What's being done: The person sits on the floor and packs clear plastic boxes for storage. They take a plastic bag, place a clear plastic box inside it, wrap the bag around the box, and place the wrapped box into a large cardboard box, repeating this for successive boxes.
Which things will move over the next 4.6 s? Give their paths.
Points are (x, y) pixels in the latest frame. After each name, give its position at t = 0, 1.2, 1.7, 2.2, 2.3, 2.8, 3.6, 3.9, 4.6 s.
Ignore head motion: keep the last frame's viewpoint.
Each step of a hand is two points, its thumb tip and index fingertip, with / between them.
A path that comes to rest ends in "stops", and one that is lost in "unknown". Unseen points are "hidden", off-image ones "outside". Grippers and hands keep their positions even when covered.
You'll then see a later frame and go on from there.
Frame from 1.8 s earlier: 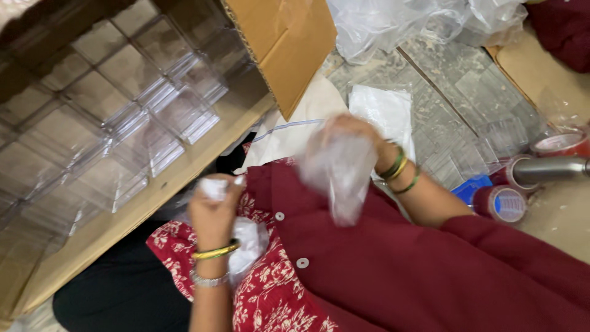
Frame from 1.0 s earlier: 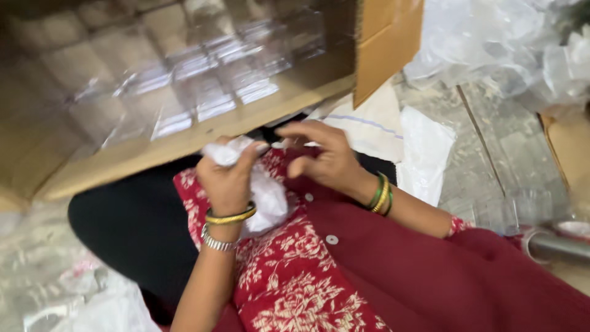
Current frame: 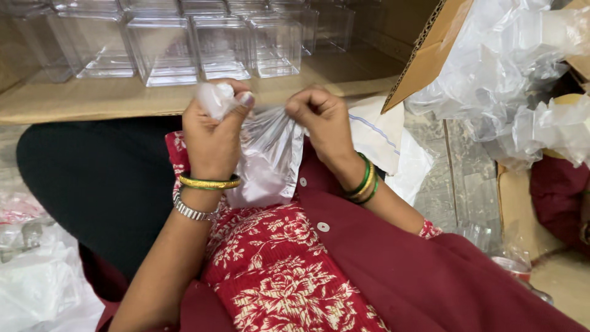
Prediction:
bunch of thin plastic bags: (247, 161) (257, 129) (256, 136) (265, 162) (270, 161) (274, 144) (247, 132) (218, 140) (218, 144)
thin clear plastic bag: (272, 152) (272, 76) (285, 88) (331, 169) (380, 173) (477, 43) hidden hidden hidden
clear plastic box: (276, 46) (270, 45) (286, 86) (337, 183) (384, 189) hidden hidden hidden hidden
thin clear plastic bag: hidden hidden hidden hidden hidden hidden (256, 135) (226, 133) (231, 138)
left hand: (247, 96)/(243, 94) (246, 53)/(236, 56) (260, 59)/(264, 71) (297, 112)/(292, 112) (302, 115)/(292, 115) (286, 92)/(284, 84) (243, 85)/(244, 74) (198, 100)/(191, 89) (196, 95)/(193, 94)
right hand: (290, 103)/(289, 105) (297, 55)/(282, 32) (312, 61)/(304, 37) (333, 143)/(316, 140) (388, 136)/(375, 129) (479, 34)/(478, 36) (256, 94)/(257, 85) (246, 97)/(245, 88) (246, 93)/(243, 100)

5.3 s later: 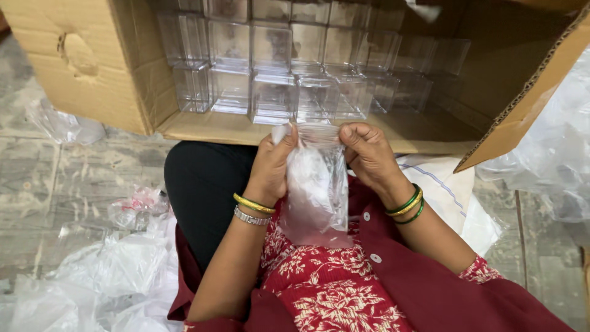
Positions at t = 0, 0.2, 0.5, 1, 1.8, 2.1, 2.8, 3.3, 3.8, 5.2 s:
bunch of thin plastic bags: (304, 180) (312, 190) (305, 168) (299, 167) (301, 174) (300, 157) (323, 186) (309, 181) (163, 170) (239, 228)
thin clear plastic bag: (315, 184) (326, 190) (320, 149) (319, 102) (327, 128) (312, 199) hidden hidden hidden hidden
clear plastic box: (316, 100) (316, 100) (316, 100) (315, 99) (327, 135) (312, 211) hidden hidden hidden hidden
left hand: (293, 128)/(302, 134) (295, 125)/(311, 130) (291, 114)/(291, 109) (290, 101)/(282, 90) (302, 118)/(306, 118) (312, 125)/(313, 123) (345, 150)/(337, 144) (307, 123)/(306, 140) (138, 132)/(140, 148) (266, 185)/(260, 166)
right hand: (346, 130)/(340, 140) (362, 114)/(348, 121) (372, 104)/(368, 95) (336, 97)/(334, 81) (340, 114)/(323, 111) (362, 144)/(344, 154) (576, 128)/(576, 124) (562, 92)/(563, 84) (315, 177)/(311, 167) (296, 186)/(302, 175)

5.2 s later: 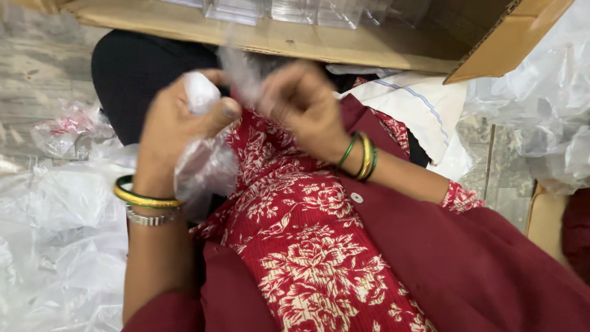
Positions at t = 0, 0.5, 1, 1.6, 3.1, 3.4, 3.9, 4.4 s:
bunch of thin plastic bags: (205, 152) (186, 148) (189, 149) (204, 171) (173, 118) (212, 107) (231, 84) (245, 101)
thin clear plastic bag: hidden hidden hidden hidden (227, 143) (248, 77) (268, 19) outside
left hand: (233, 102)/(226, 80) (198, 105)/(170, 68) (197, 115)/(183, 104) (188, 94)/(240, 110) (219, 59)/(231, 73) (204, 25)/(215, 45) outside (247, 19)/(251, 21)
right hand: (269, 104)/(277, 89) (262, 97)/(254, 90) (267, 102)/(250, 77) (285, 187)/(266, 167) (282, 63)/(281, 74) outside outside outside

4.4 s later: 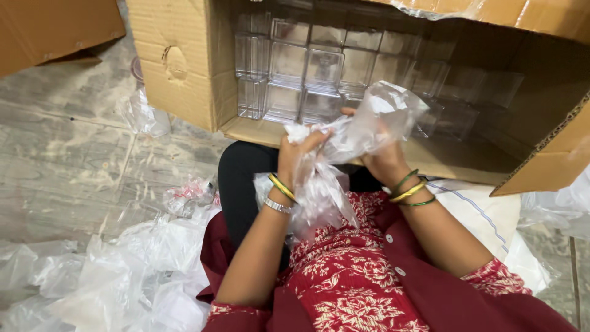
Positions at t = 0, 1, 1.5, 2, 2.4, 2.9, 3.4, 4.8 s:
bunch of thin plastic bags: (312, 189) (341, 207) (348, 198) (353, 196) (327, 212) (327, 216) (317, 215) (282, 164)
thin clear plastic bag: hidden hidden hidden hidden (374, 170) (357, 188) (343, 180) (307, 111)
clear plastic box: hidden (323, 109) (323, 109) (323, 109) (323, 109) (323, 109) (323, 109) (293, 104)
left hand: (323, 132)/(325, 133) (368, 181)/(365, 143) (356, 171)/(349, 130) (357, 162)/(346, 130) (328, 154)/(329, 144) (339, 165)/(331, 159) (321, 150)/(327, 157) (280, 100)/(272, 100)

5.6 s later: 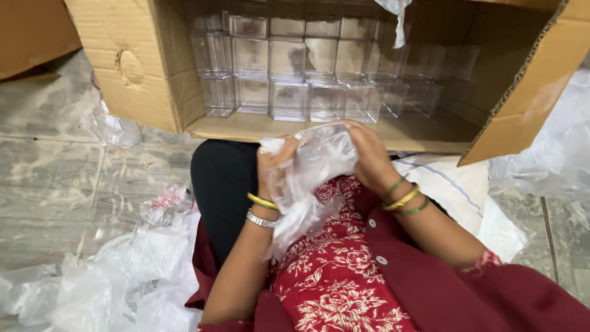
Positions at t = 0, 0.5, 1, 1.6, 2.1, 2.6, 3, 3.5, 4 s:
bunch of thin plastic bags: (295, 207) (321, 211) (318, 203) (310, 204) (293, 201) (284, 208) (269, 164) (268, 159) (288, 190)
thin clear plastic bag: (321, 157) (431, 212) (533, 188) hidden hidden hidden hidden hidden hidden
clear plastic box: (324, 152) (434, 227) (533, 191) hidden hidden hidden hidden hidden hidden
thin clear plastic bag: hidden hidden hidden hidden (312, 183) (299, 173) (289, 105) (289, 108) (309, 138)
clear plastic box: (289, 101) (289, 101) (289, 101) (289, 101) (289, 101) (289, 101) (287, 101) (286, 104) (315, 129)
left hand: (294, 141)/(298, 141) (343, 148)/(343, 159) (325, 130)/(324, 144) (332, 126)/(316, 140) (300, 145)/(292, 142) (287, 138)/(296, 151) (266, 100)/(260, 100) (269, 95)/(264, 100) (285, 115)/(289, 120)
right hand: (348, 129)/(331, 126) (454, 188)/(440, 187) (576, 192)/(566, 175) (389, 180)/(399, 155) (335, 148)/(332, 136) (342, 120)/(336, 128) (305, 98)/(306, 82) (311, 101)/(302, 91) (336, 107)/(315, 110)

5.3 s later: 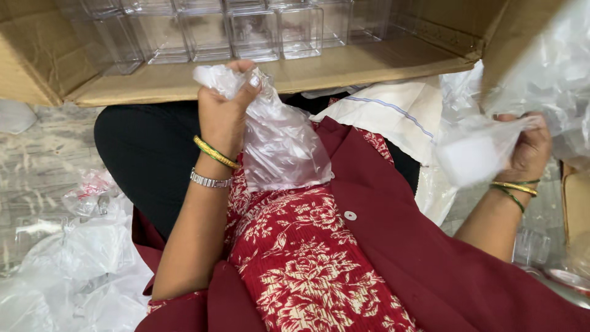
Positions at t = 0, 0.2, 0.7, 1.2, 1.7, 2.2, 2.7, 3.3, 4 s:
bunch of thin plastic bags: (277, 136) (277, 132) (275, 135) (259, 140) (262, 151) (251, 114) (259, 115) (250, 133) (282, 150)
thin clear plastic bag: (479, 149) (498, 128) hidden hidden hidden hidden hidden hidden hidden
clear plastic box: (468, 159) (482, 131) hidden hidden hidden hidden hidden hidden hidden
thin clear plastic bag: hidden hidden hidden (270, 126) (272, 136) (270, 85) (271, 61) (293, 91) (406, 138)
clear plastic box: (254, 37) (254, 37) (254, 37) (254, 37) (254, 37) (254, 37) (254, 37) (284, 69) (407, 157)
left hand: (256, 82)/(251, 68) (252, 77)/(248, 68) (274, 97)/(267, 88) (246, 90)/(234, 80) (242, 84)/(243, 86) (234, 37)/(236, 41) (243, 50)/(238, 56) (246, 46)/(253, 62) (301, 91)/(294, 82)
right hand: (533, 121)/(526, 124) (546, 116)/(544, 117) (450, 87)/(459, 75) (293, 87)/(302, 75) (285, 75)/(283, 79) (294, 10)/(299, 8) (273, 37)/(263, 21) (301, 43)/(286, 22) (446, 116)/(438, 110)

